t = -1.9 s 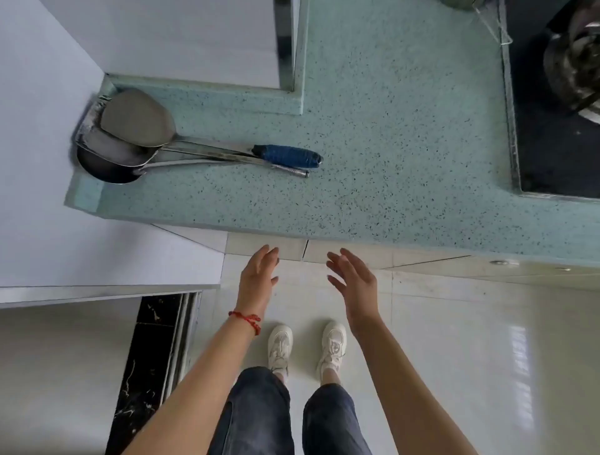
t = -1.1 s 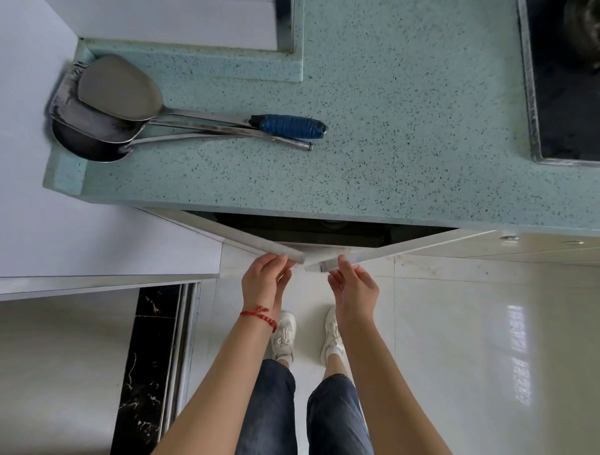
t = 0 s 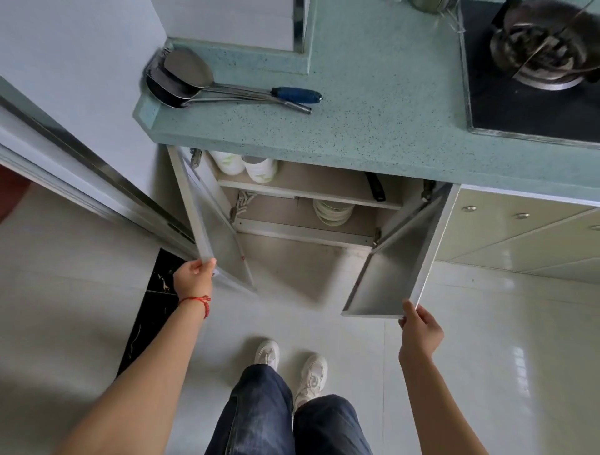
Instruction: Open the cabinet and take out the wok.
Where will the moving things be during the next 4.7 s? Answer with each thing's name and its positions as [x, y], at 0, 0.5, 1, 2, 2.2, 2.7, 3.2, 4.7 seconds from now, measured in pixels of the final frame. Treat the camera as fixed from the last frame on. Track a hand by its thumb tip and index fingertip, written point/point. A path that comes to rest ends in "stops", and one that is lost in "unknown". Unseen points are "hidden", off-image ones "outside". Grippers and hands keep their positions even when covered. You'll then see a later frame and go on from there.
cabinet door with silver lining: [212, 225] [201, 231] [194, 233] stops
cabinet door with silver lining: [403, 261] [407, 264] [433, 262] stops
black wok: [375, 186] [375, 186] [375, 186] [375, 186] [375, 186] [342, 167] [344, 184] [342, 194]
left hand: [213, 259]/[212, 264] [162, 275]/[165, 279] [239, 283]/[229, 269] [305, 212]/[294, 203] [315, 201]/[306, 186] [337, 194]/[333, 182] [354, 196]/[352, 203] [343, 249]/[347, 250]
right hand: [404, 301]/[409, 319] [423, 319]/[428, 322] [336, 294]/[346, 288] [361, 213]/[373, 209] [368, 199]/[381, 193] [364, 189]/[370, 191] [349, 214]/[354, 211] [335, 259]/[335, 266]

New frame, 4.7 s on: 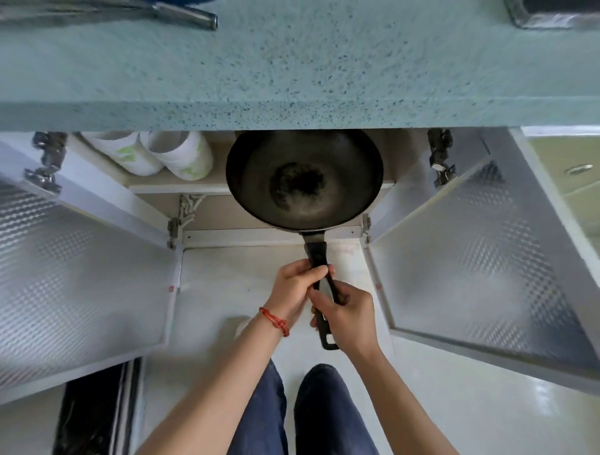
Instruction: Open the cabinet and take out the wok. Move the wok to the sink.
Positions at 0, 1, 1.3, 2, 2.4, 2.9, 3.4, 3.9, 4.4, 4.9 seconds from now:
black wok: [304, 178] [434, 444] outside hidden hidden hidden hidden hidden hidden hidden
left hand: [325, 269]/[332, 269] outside outside outside unknown
right hand: [313, 291]/[316, 304] outside outside unknown

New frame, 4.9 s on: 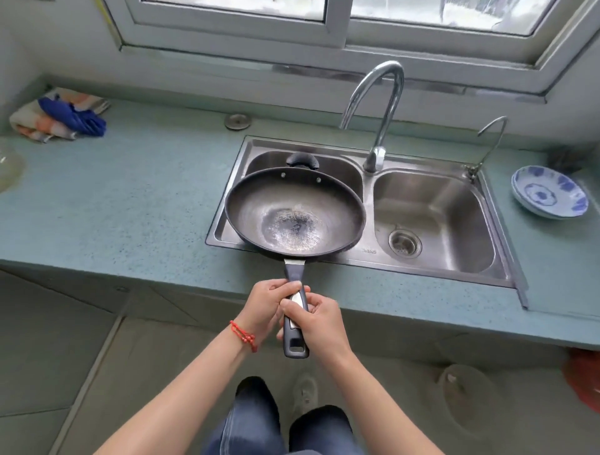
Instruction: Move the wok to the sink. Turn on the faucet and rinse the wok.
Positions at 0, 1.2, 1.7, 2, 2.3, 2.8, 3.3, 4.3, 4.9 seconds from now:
black wok: [295, 212] [292, 195] [292, 197] [300, 195] [309, 194] [310, 193] [310, 192] [290, 195] [294, 189]
left hand: [301, 284]/[308, 291] [303, 241]/[296, 249] [296, 244]/[288, 247] [294, 245]/[292, 255] [295, 246]/[292, 255] [299, 243]/[289, 255] [299, 243]/[292, 252] [295, 236]/[294, 249] [302, 254]/[308, 258]
right hand: [283, 305]/[285, 310] [278, 241]/[280, 252] [298, 240]/[298, 249] [361, 194]/[356, 200] [378, 164]/[376, 171] [388, 168]/[386, 166] [389, 162]/[390, 160] [269, 245]/[272, 250] [284, 266]/[287, 265]

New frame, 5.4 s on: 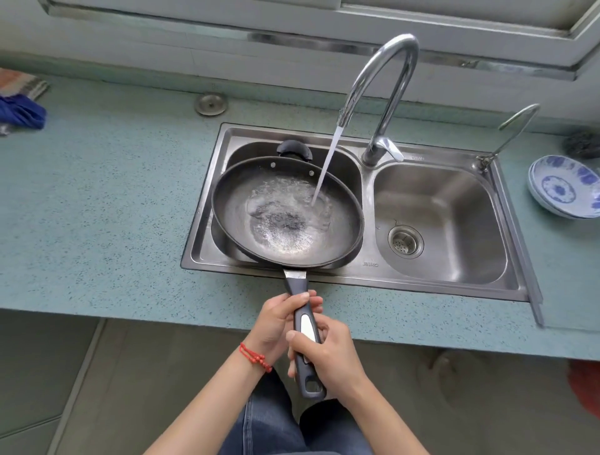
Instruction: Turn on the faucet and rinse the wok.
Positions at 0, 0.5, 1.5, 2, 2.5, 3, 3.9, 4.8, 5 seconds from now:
black wok: [288, 212] [274, 199] [254, 191] [268, 188] [276, 208] [297, 211] [326, 206] [304, 196] [317, 197]
left hand: [310, 296]/[316, 296] [312, 296]/[306, 304] [309, 290]/[314, 294] [312, 285]/[310, 289] [307, 281]/[314, 284] [319, 282]/[319, 283] [337, 276]/[340, 281] [321, 260]/[319, 265] [326, 260]/[329, 268]
right hand: [288, 335]/[295, 336] [294, 340]/[297, 339] [310, 339]/[312, 343] [312, 330]/[309, 332] [301, 325]/[290, 336] [308, 319]/[300, 327] [327, 311]/[317, 319] [313, 293]/[303, 302] [315, 293]/[309, 305]

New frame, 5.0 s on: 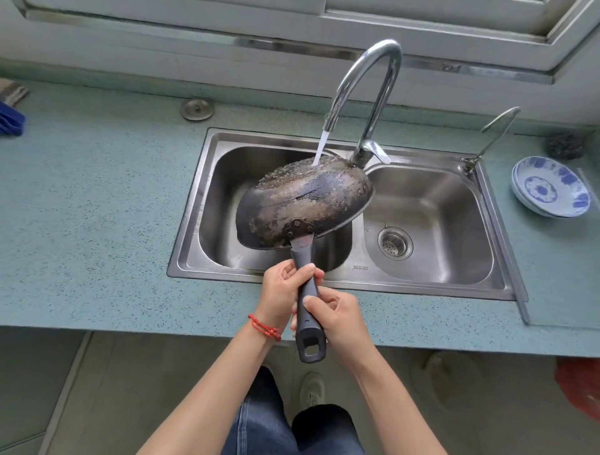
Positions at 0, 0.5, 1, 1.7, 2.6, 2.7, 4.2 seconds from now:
black wok: [304, 202] [310, 205] [288, 198] [302, 211] [280, 218] [275, 215] [258, 186]
right hand: [303, 300]/[298, 311] [302, 305]/[300, 316] [300, 298]/[289, 305] [300, 302]/[298, 315] [304, 293]/[291, 307] [302, 297]/[290, 310] [315, 328]/[314, 325]

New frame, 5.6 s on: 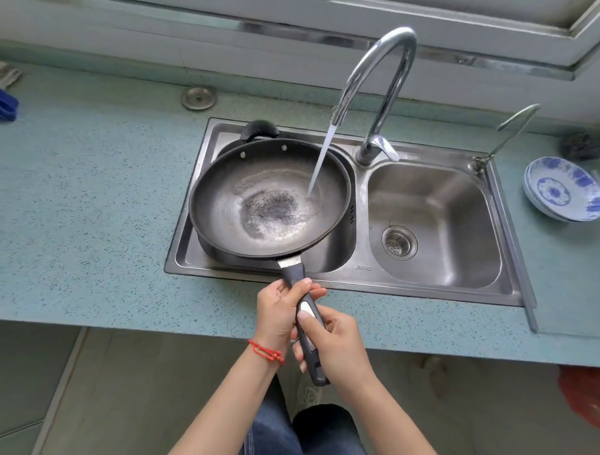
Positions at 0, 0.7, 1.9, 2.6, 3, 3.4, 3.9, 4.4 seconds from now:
black wok: [270, 198] [281, 196] [269, 205] [281, 225] [282, 221] [286, 217] [292, 217] [293, 215]
left hand: [310, 278]/[312, 283] [307, 281]/[308, 288] [306, 288]/[306, 295] [297, 279]/[304, 293] [292, 280]/[300, 287] [296, 283]/[295, 292] stops
right hand: [299, 311]/[297, 330] [294, 314]/[288, 332] [298, 322]/[290, 343] [283, 303]/[275, 321] [273, 293]/[274, 305] [333, 247]/[328, 254] [395, 158]/[390, 159] [384, 165]/[381, 164]

